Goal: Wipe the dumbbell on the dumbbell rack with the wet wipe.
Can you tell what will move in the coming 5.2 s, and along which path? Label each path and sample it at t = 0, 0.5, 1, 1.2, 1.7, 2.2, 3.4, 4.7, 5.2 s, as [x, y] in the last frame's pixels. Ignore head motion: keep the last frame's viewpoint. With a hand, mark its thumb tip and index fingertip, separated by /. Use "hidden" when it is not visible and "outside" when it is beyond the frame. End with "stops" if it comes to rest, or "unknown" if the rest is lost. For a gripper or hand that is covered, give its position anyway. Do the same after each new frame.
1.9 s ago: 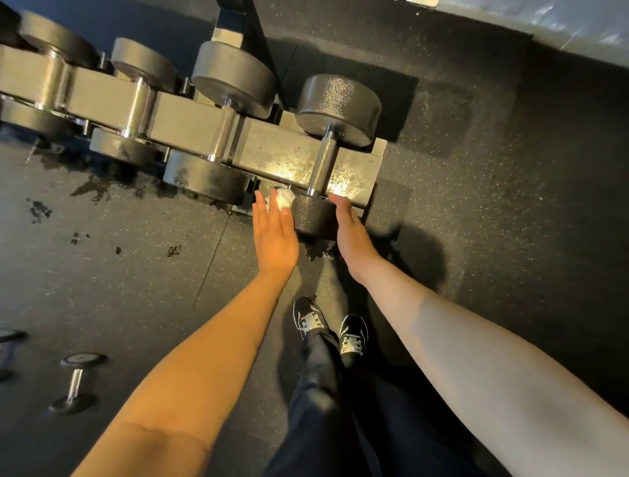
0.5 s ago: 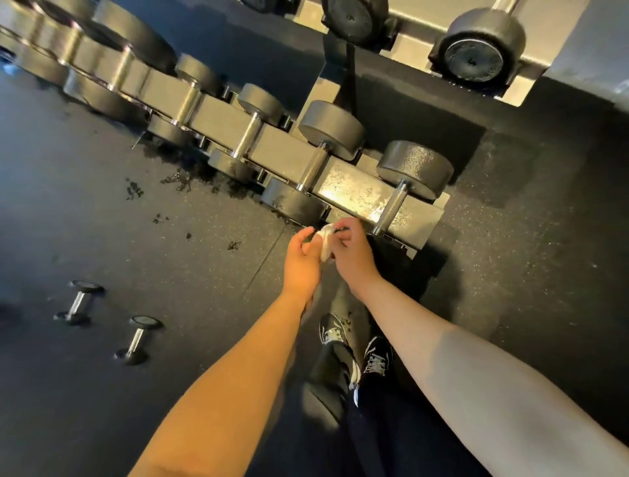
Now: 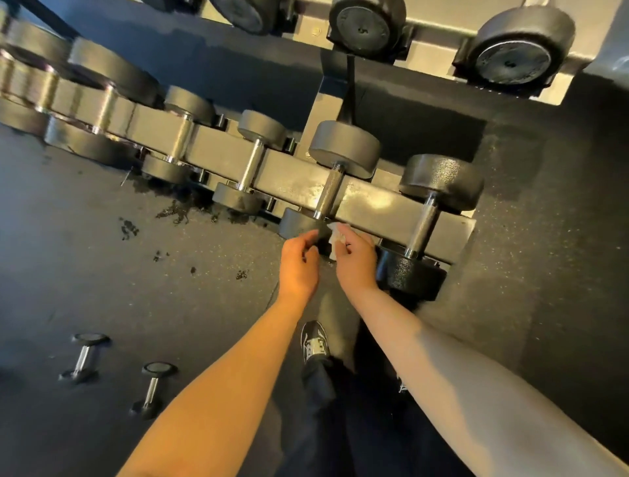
white wet wipe: [337, 236] [294, 218] [321, 229] [293, 215] [302, 195] [311, 176] [334, 172] [317, 196] [333, 183]
left hand: [312, 249]/[316, 234] [284, 233]/[288, 219] [280, 231]/[284, 216] [279, 226]/[287, 208] [278, 216]/[294, 221] [308, 176]/[305, 173] [332, 176]/[331, 167] [316, 204]/[320, 206] [305, 200]/[313, 189]
right hand: [342, 244]/[336, 225] [289, 227]/[288, 221] [312, 240]/[328, 222] [290, 227]/[293, 209] [321, 222]/[313, 218] [337, 201]/[335, 194] [341, 192]/[339, 189] [318, 200]/[318, 193] [326, 188]/[337, 180]

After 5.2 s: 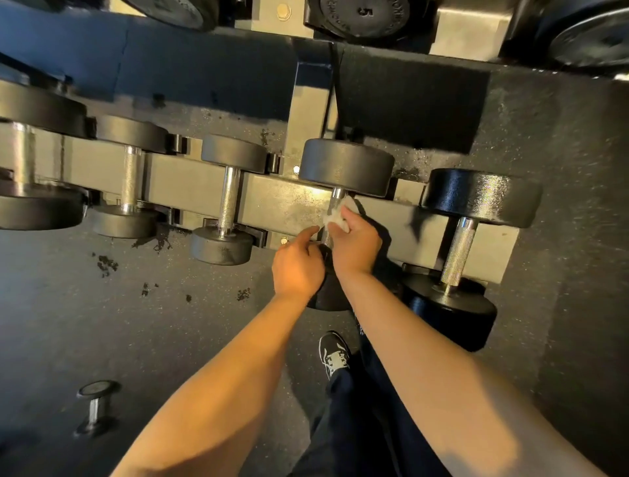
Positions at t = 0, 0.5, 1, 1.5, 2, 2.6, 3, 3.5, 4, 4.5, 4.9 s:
white wet wipe: [339, 213] [350, 204] [348, 218] [335, 243] [333, 245] [332, 207] [332, 241] [355, 234] [312, 196] [317, 219] [320, 235]
left hand: [309, 244]/[315, 226] [310, 242]/[318, 227] [308, 242]/[316, 226] [303, 244]/[312, 225] [307, 246]/[315, 226] [306, 246]/[309, 224] [307, 245]/[306, 221] [321, 234]/[316, 223] [315, 199]/[318, 199] [322, 211]/[329, 231] [324, 239]/[308, 258]
right hand: [332, 223]/[344, 208] [345, 202]/[337, 199] [343, 216]/[336, 208] [334, 252]/[338, 251] [328, 251]/[334, 257] [326, 207]/[345, 208] [323, 247]/[339, 241] [352, 240]/[361, 235] [343, 242]/[339, 215] [343, 240]/[344, 218] [350, 240]/[345, 221]

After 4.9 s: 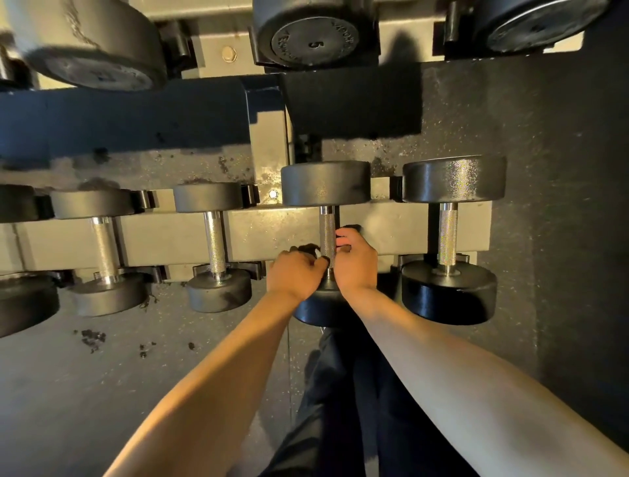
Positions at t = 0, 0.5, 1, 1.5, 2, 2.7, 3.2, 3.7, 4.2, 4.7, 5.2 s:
white wet wipe: [316, 254] [315, 220] [324, 265] [312, 260] [315, 258] [315, 220] [316, 234] [317, 247] [320, 231] [323, 213] [329, 200]
left hand: [321, 256]/[312, 280] [320, 217]/[321, 215] [325, 267]/[331, 267] [314, 267]/[316, 261] [318, 259]/[319, 257] [313, 223]/[320, 222] [320, 263]/[322, 273] [322, 257]/[324, 265] [327, 269]/[329, 275] [329, 206]/[331, 222] [312, 216]/[333, 234]
right hand: [346, 250]/[335, 233] [346, 248]/[335, 235] [348, 249]/[337, 236] [361, 257]/[347, 244] [347, 246]/[337, 234] [348, 241]/[342, 227] [347, 250]/[337, 234] [348, 254]/[336, 239] [350, 266]/[337, 251] [355, 235]/[343, 213] [345, 229]/[332, 221]

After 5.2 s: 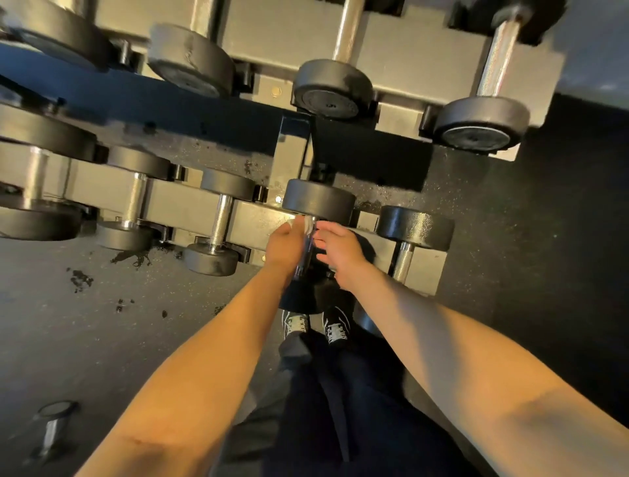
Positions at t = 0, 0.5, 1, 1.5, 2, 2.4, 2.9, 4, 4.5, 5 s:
white wet wipe: [311, 206] [312, 173] [298, 113] [383, 89] [317, 83] [367, 81] hidden outside [338, 33] [340, 27]
left hand: [299, 216]/[310, 235] [300, 165]/[298, 135] [276, 101]/[284, 90] [319, 78]/[321, 44] [310, 89]/[319, 50] [305, 82]/[314, 42] [345, 74]/[352, 51] outside [329, 34]/[334, 40] [332, 36]/[339, 37]
right hand: [320, 234]/[313, 227] [329, 171]/[311, 169] [333, 78]/[323, 75] [400, 92]/[400, 71] [328, 61]/[321, 49] [378, 73]/[373, 62] [382, 48]/[371, 29] [365, 31]/[364, 17] [375, 42]/[366, 25] [373, 44]/[364, 27]

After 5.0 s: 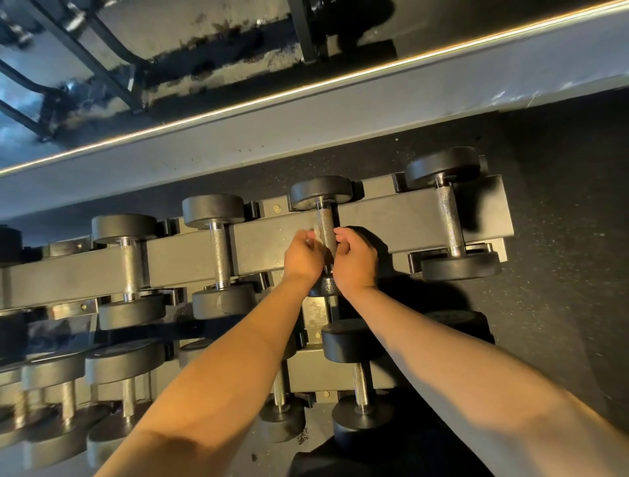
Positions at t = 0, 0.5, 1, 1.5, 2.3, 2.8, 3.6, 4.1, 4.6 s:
white wet wipe: [316, 236] [316, 223] [316, 231] [317, 240] [314, 236] [317, 240] [319, 221] [319, 209] [338, 245]
left hand: [313, 244]/[319, 242] [314, 231]/[324, 218] [319, 253]/[319, 254] [323, 247]/[320, 234] [314, 251]/[296, 227] [305, 248]/[297, 227] [293, 255]/[302, 238] [310, 249]/[312, 233] [306, 250]/[308, 233]
right hand: [345, 241]/[333, 230] [346, 242]/[333, 231] [347, 242]/[335, 230] [328, 236]/[323, 234] [333, 237]/[324, 233] [322, 228]/[315, 223] [315, 270]/[324, 267] [313, 204]/[314, 214] [333, 265]/[336, 263]

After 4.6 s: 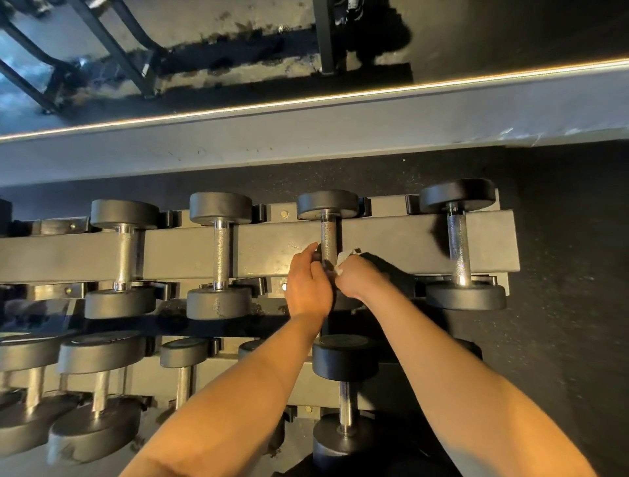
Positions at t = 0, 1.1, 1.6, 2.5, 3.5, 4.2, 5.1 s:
white wet wipe: [344, 259] [319, 233] [322, 280] [320, 267] [283, 285] [201, 291] [220, 236]
left hand: [312, 261]/[316, 244] [306, 278]/[310, 264] [311, 272]/[321, 261] [329, 267]/[325, 268] [277, 282]/[281, 279] [200, 296]/[199, 275] [208, 276]/[210, 253]
right hand: [337, 279]/[340, 277] [332, 231]/[318, 220] [324, 279]/[312, 284] [356, 267]/[343, 273] [303, 260]/[302, 248] [208, 314]/[196, 294] [222, 228]/[221, 222]

